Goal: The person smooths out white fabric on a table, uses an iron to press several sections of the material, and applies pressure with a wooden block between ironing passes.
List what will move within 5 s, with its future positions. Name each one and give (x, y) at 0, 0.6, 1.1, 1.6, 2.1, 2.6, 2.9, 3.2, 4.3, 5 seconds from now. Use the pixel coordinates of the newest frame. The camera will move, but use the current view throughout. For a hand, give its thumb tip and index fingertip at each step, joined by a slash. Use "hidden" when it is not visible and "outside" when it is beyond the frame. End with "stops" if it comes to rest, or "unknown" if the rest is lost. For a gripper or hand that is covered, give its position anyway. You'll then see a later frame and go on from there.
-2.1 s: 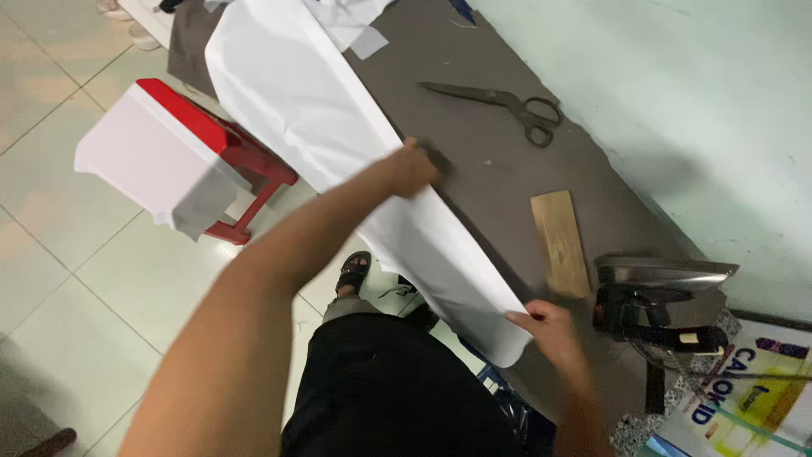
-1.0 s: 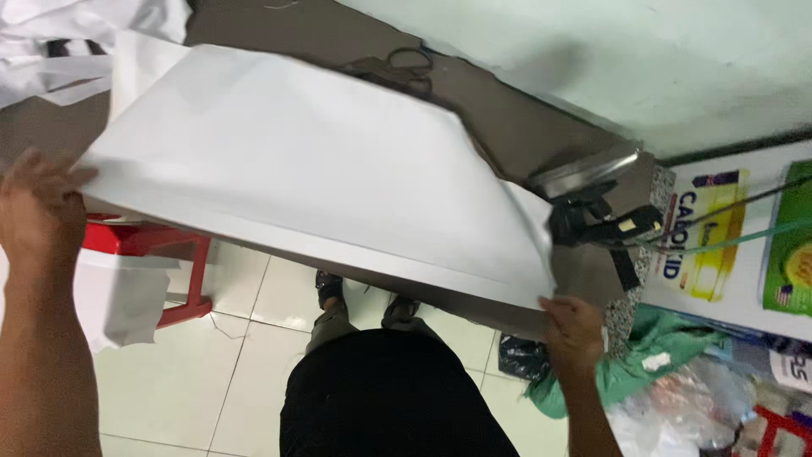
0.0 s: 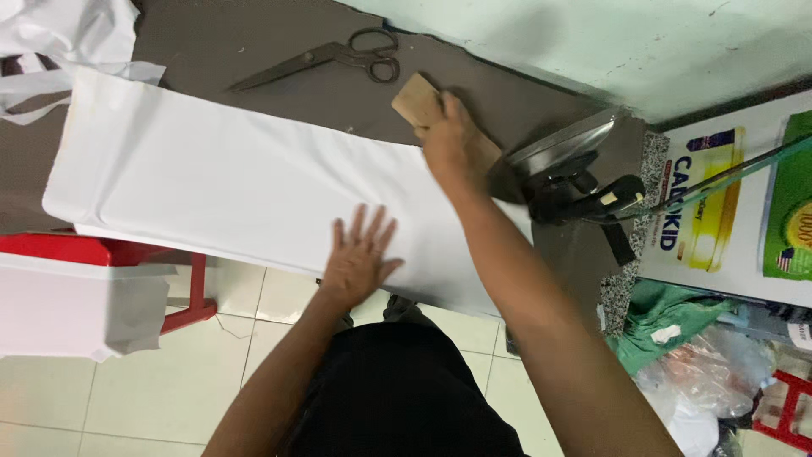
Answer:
white fabric garment piece: (279, 190) (306, 203) (292, 197) (304, 198) stops
steam iron: (574, 175) (574, 175) (564, 209) (351, 255) (334, 174) (415, 181) (434, 183) (404, 243) (505, 243) (540, 263)
left hand: (403, 261)/(396, 221) (260, 193)/(213, 167) (385, 236)/(361, 197) (244, 185)/(207, 162) (284, 181)/(260, 155) (285, 182)/(260, 155) (289, 182)/(262, 157) (332, 216)/(310, 182) (330, 215)/(302, 184) (325, 219)/(300, 185)
right hand: (417, 133)/(430, 97) (544, 263)/(587, 252) (565, 203)/(565, 231) (317, 251)/(351, 259) (306, 128)/(337, 157) (407, 132)/(420, 169) (438, 132)/(441, 172) (388, 222)/(407, 227) (516, 204)/(513, 232) (550, 232)/(542, 257)

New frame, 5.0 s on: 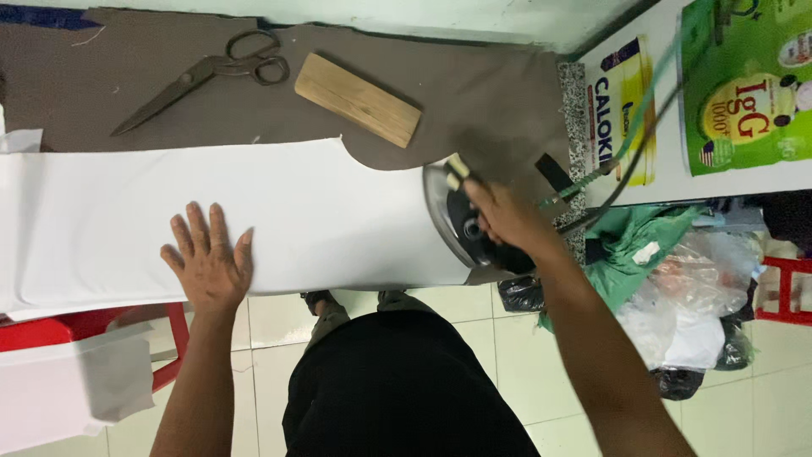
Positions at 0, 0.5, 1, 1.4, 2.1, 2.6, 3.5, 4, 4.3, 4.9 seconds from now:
steam iron: (472, 222) (379, 287) (446, 199) (418, 219) (254, 164) (272, 175) (328, 172) (352, 197) (395, 207) (431, 199)
wooden block: (358, 100) (358, 100) (358, 100) (358, 100) (358, 100) (358, 100) (358, 100) (358, 100) (363, 98) (248, 171)
left hand: (248, 235)/(213, 207) (197, 238)/(158, 216) (218, 223)/(178, 205) (221, 218)/(175, 203) (207, 192)/(176, 175) (206, 192)/(174, 176) (209, 192)/(176, 177) (211, 178)/(179, 164) (360, 125)/(371, 76) (268, 191)/(262, 143)
right hand: (471, 189)/(475, 215) (354, 317)/(385, 303) (441, 172)/(447, 182) (407, 212)/(431, 214) (201, 136)/(252, 145) (231, 139)/(277, 159) (305, 123)/(336, 156) (327, 155)/(356, 177) (378, 164)/(399, 195) (415, 157)/(429, 190)

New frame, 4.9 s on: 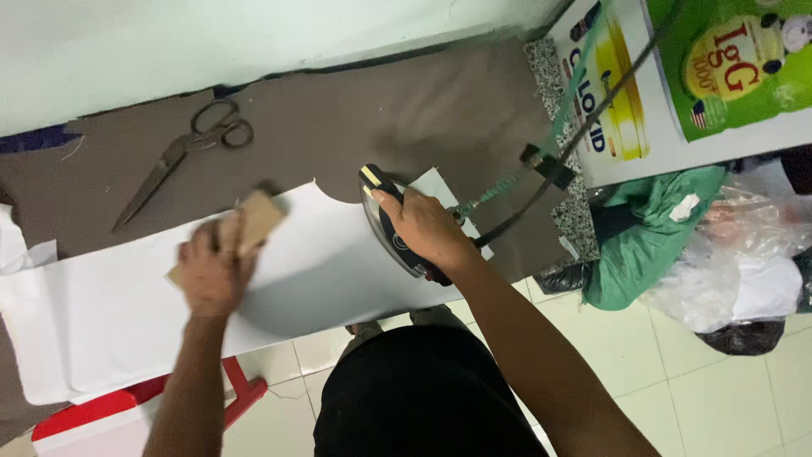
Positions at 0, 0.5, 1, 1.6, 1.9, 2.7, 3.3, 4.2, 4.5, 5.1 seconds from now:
white fabric garment piece: (254, 279) (254, 279) (254, 279) (254, 279) (254, 279) (254, 279) (254, 277) (256, 278) (245, 294) (403, 283)
steam iron: (403, 228) (430, 259) (447, 189) (450, 90) (479, 117) (471, 127) stops
wooden block: (231, 236) (274, 233) (394, 267) (390, 208) (387, 194) (356, 250) (308, 154) stops
left hand: (257, 249)/(239, 206) (299, 249)/(295, 209) (416, 284)/(423, 247) (411, 224)/(407, 184) (414, 203)/(405, 165) (386, 259)/(396, 227) (215, 330)/(176, 348) (177, 398)/(195, 389) (126, 419)/(148, 411) (350, 356)/(350, 322)
right hand: (378, 191)/(406, 215) (408, 236)/(439, 252) (416, 164)/(445, 177) (451, 95)/(466, 98) (489, 119)/(493, 125) (508, 243)/(512, 239) (383, 252)/(383, 220) (320, 254)/(321, 208) (319, 260)/(315, 214) (458, 242)/(452, 234)

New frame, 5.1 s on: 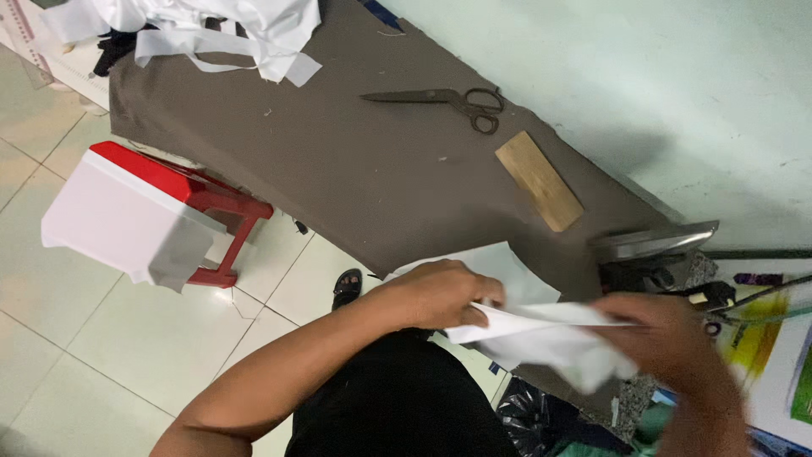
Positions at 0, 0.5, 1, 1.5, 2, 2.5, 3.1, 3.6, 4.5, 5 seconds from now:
white fabric garment piece: (514, 317) (412, 278) (369, 223) (393, 205) (385, 209) (382, 204) (376, 208) (381, 220) (387, 154) (381, 171)
wooden block: (539, 180) (539, 180) (539, 180) (539, 180) (544, 174) (555, 173) stops
left hand: (482, 326)/(497, 305) (261, 246)/(284, 225) (251, 74)/(248, 64) (366, 181)/(377, 157) (378, 118)/(379, 115) (387, 79)/(395, 72) (361, 129)/(368, 117) (317, 132)/(316, 117) (418, 197)/(423, 162) (392, 211)/(386, 173)
right hand: (588, 328)/(579, 319) (582, 394)/(572, 392) (571, 282)/(590, 292) (493, 247)/(512, 228) (543, 205)/(567, 181) (539, 216)/(539, 198) (532, 236)/(542, 227) (553, 243)/(563, 245) (429, 218)/(459, 194) (623, 305)/(670, 322)

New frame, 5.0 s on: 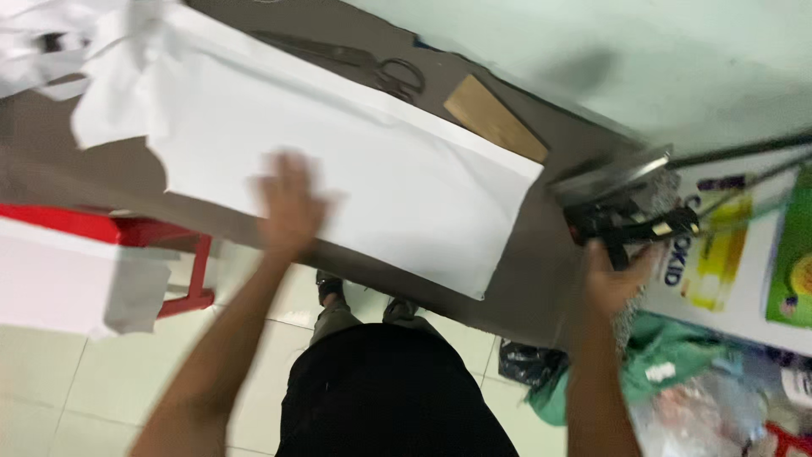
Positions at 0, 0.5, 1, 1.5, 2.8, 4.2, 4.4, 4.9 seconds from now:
steam iron: (622, 207) (506, 254) (320, 189) (290, 211) (386, 230) (506, 224) (503, 237) (477, 283)
left hand: (329, 205)/(309, 166) (369, 213)/(350, 179) (233, 175)/(202, 147) (221, 168)/(198, 147) (330, 165)/(321, 136) (303, 159)/(277, 129) (303, 160)/(277, 131) (281, 200)/(246, 165)
right hand: (587, 245)/(635, 250) (510, 221)/(522, 238) (285, 154)/(333, 165) (251, 218)/(294, 206) (371, 182)/(388, 200) (542, 182)/(529, 204) (538, 190)/(521, 216) (475, 242)/(476, 269)

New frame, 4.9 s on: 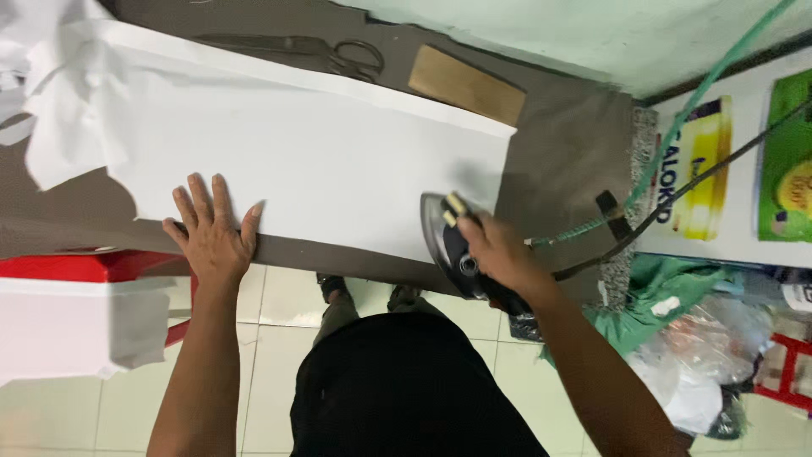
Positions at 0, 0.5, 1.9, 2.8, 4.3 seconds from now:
steam iron: (469, 254) (366, 231) (374, 164) (493, 228) (477, 230)
left hand: (260, 207)/(217, 177) (228, 204)/(173, 177) (236, 173)/(198, 143) (259, 198)/(215, 170) (471, 110)/(498, 74)
right hand: (461, 213)/(467, 240) (319, 233)/(339, 217) (360, 111)/(379, 139) (489, 183)/(489, 205) (484, 197)/(477, 217)

